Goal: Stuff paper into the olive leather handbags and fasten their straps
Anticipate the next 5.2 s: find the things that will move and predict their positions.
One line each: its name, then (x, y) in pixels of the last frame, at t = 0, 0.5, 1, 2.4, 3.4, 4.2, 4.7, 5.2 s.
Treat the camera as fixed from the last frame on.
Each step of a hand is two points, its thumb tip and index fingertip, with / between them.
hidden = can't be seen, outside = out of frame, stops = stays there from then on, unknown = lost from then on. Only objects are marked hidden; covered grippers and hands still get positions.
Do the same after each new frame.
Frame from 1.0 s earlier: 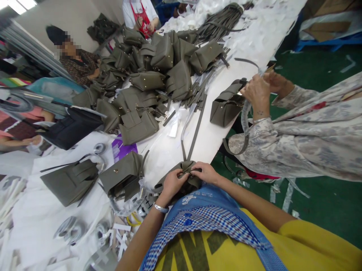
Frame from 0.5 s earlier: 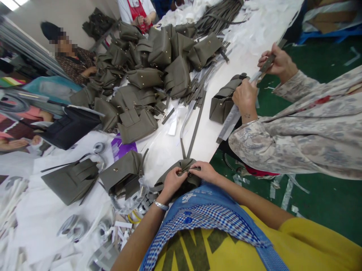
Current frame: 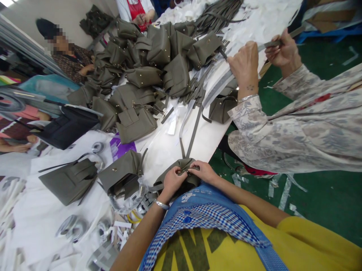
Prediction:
olive leather handbag: (180, 177) (180, 176) (173, 179) (166, 191) (166, 191) (166, 191) (166, 193) (164, 198)
olive strap in clear plastic sleeve: (187, 170) (186, 172) hidden (135, 172) (83, 204) (129, 197) (156, 176) (154, 183)
left hand: (186, 172)/(182, 174) (185, 174)/(181, 176) (162, 174)/(162, 168) (115, 181)/(130, 175) unknown
right hand: (189, 169)/(190, 169) (188, 172)/(190, 173) (181, 167)/(181, 165) (155, 166)/(160, 170) (173, 175)/(185, 174) (118, 167)/(124, 167) (148, 175)/(155, 177) (144, 189)/(151, 187)

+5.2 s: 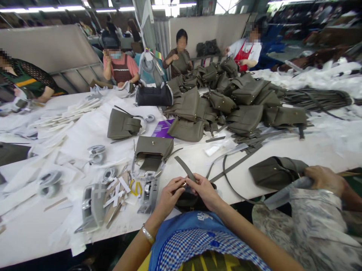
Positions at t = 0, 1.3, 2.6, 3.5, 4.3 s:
olive strap in clear plastic sleeve: (193, 181) (183, 180) (204, 171) (211, 176) (197, 179)
left hand: (185, 187)/(188, 179) (188, 187)/(188, 183) (185, 180)/(188, 174) (188, 183)/(194, 178) (179, 188)/(179, 180)
right hand: (187, 178)/(186, 181) (178, 180)/(177, 170) (193, 170)/(190, 172) (189, 180)/(184, 179) (203, 170)/(206, 178)

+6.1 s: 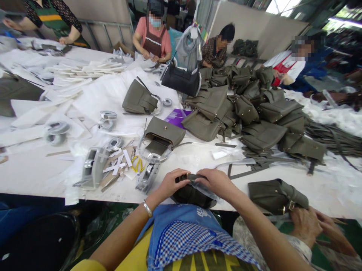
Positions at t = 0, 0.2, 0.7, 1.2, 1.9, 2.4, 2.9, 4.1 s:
olive strap in clear plastic sleeve: (199, 181) (197, 183) (193, 180) (190, 180) (190, 183) (181, 177) (181, 174) (188, 184)
left hand: (189, 181)/(190, 174) (191, 183)/(191, 175) (186, 182)/(184, 174) (175, 182)/(174, 177) (186, 177)/(186, 176) (148, 172)/(146, 176) (156, 161)/(157, 163) (183, 183)/(183, 176)
right hand: (198, 176)/(199, 177) (193, 176)/(196, 180) (187, 182)/(185, 171) (191, 179)/(190, 174) (187, 181)/(185, 175) (191, 182)/(190, 177) (185, 185)/(178, 166) (190, 176)/(191, 178)

